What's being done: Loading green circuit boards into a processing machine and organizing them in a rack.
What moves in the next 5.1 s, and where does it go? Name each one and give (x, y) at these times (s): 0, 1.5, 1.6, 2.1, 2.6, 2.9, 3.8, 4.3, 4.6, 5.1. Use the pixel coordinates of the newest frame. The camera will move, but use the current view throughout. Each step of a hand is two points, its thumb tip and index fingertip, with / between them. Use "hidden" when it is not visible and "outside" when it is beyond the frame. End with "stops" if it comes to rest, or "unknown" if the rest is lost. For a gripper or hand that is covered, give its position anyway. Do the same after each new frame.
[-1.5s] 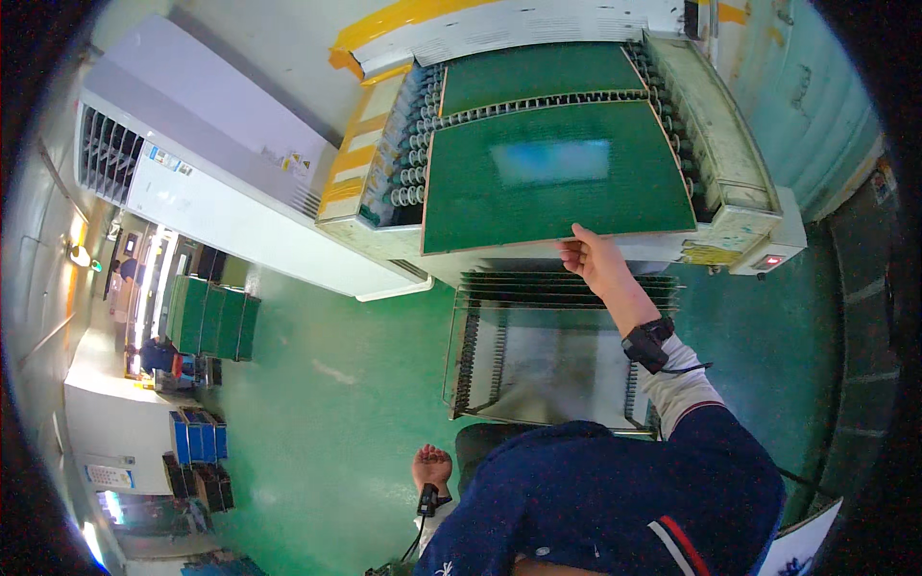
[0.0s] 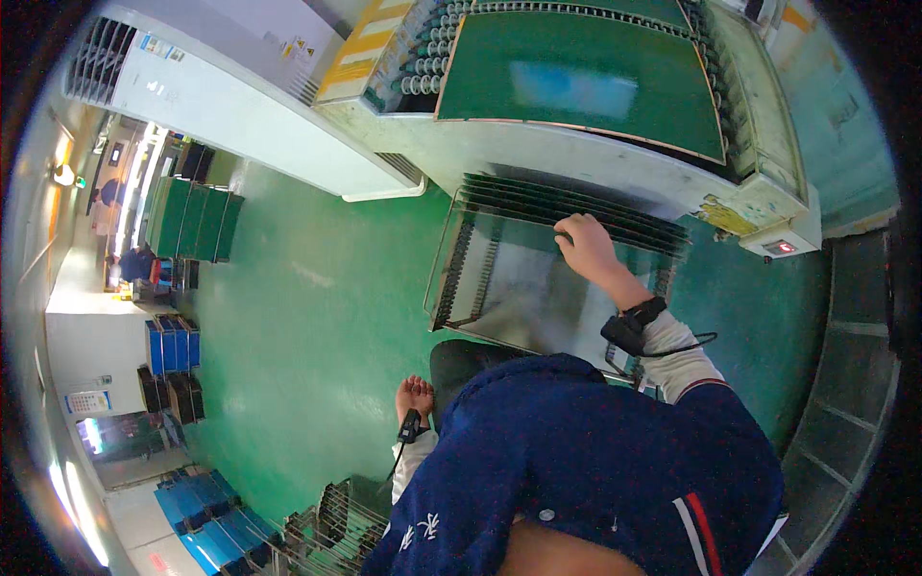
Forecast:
green circuit board: (565, 239) (541, 241) (542, 240) (542, 239) (544, 243) (545, 242) (543, 240) (550, 240) (552, 241) (544, 241)
left hand: (405, 379)/(411, 379) (422, 365)/(424, 373) (421, 364)/(424, 371) (401, 371)/(405, 377) (395, 390)/(398, 396) (403, 383)/(405, 388) (414, 377)/(423, 378) (429, 387)/(439, 387) stops
right hand: (560, 239)/(562, 230) (569, 226)/(573, 209) (570, 227)/(573, 208) (576, 227)/(579, 215) (581, 226)/(582, 215) (582, 229)/(586, 218) (581, 224)/(583, 215) (585, 217)/(585, 206) (583, 218)/(585, 208) (568, 232)/(577, 223)

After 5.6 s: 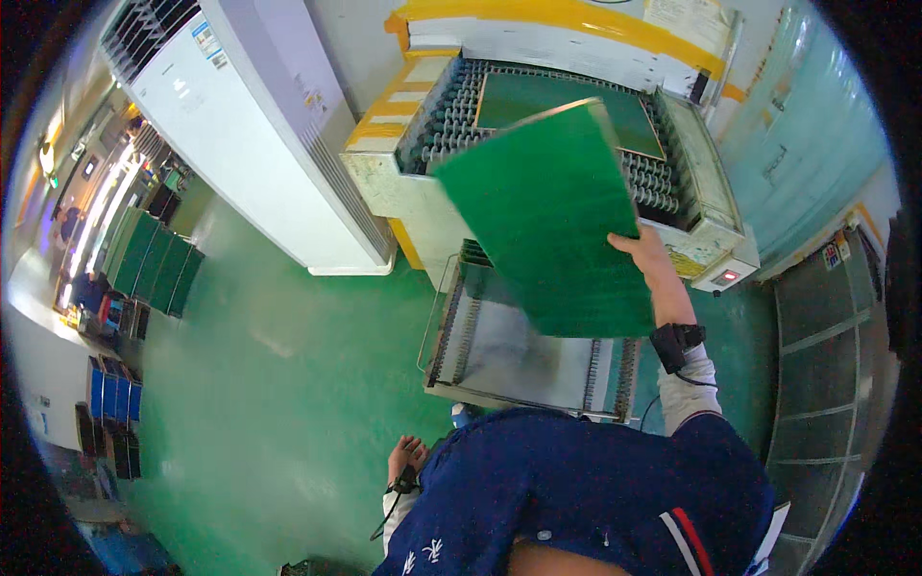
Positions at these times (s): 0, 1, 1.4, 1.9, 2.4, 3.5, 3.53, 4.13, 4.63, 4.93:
green circuit board: (555, 223) (567, 179) (564, 172) (571, 174) (574, 169) (573, 165) (573, 165) (577, 159) (561, 145) (561, 145)
right hand: (610, 238)/(611, 231) (586, 226)/(586, 228) (577, 214)/(576, 218) (575, 221)/(570, 227) (574, 218)/(567, 223) (574, 213)/(568, 220) (574, 214)/(568, 220) (570, 209)/(558, 215) (570, 206)/(556, 210) (550, 241)/(543, 250)

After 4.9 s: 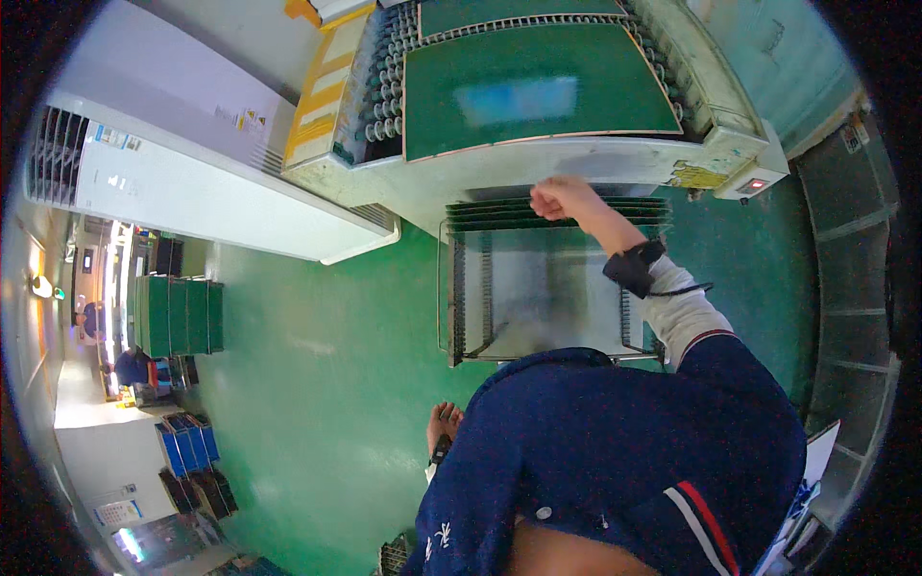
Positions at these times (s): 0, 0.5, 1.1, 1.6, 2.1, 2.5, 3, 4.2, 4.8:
green circuit board: (550, 235) (542, 242) (535, 244) stops
left hand: (433, 406)/(443, 403) (440, 401)/(450, 399) (447, 406)/(459, 402) (455, 432)/(466, 430) (464, 427)/(475, 425) (464, 424)/(474, 422) stops
right hand: (539, 185)/(534, 197) (553, 239)/(557, 232) (560, 233)/(565, 224) (561, 224)/(564, 210) (561, 234)/(565, 219) (563, 230)/(567, 217) stops

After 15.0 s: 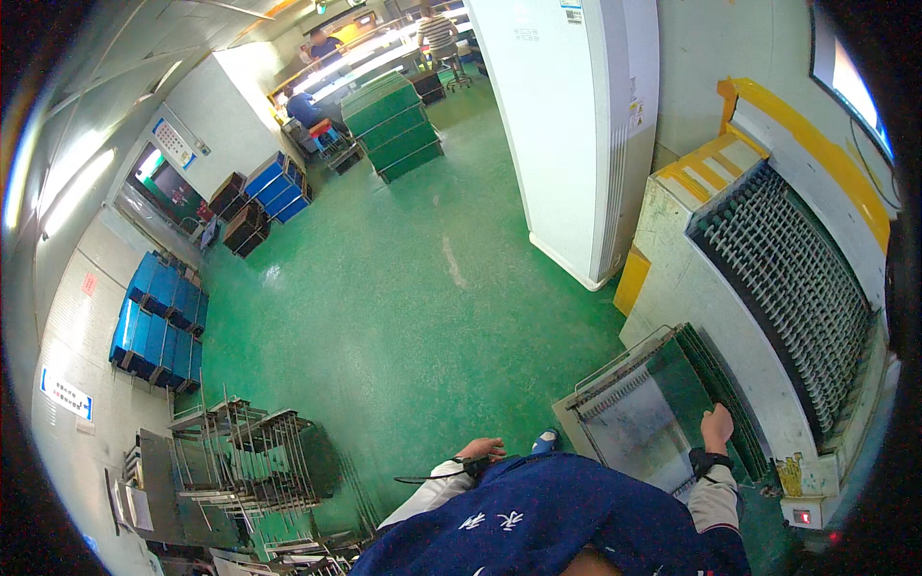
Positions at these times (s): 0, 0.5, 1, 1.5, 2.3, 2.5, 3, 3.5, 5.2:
green circuit board: (689, 405) (689, 404) (689, 404) (688, 405) (688, 405) (688, 405) (687, 405) (687, 406) (804, 306)
right hand: (707, 414)/(716, 412) (708, 414)/(716, 412) (708, 414)/(716, 412) (707, 414)/(716, 410) (707, 414)/(716, 412) (708, 414)/(716, 412) (707, 416)/(717, 409) (705, 416)/(713, 414) (809, 359)/(808, 356)

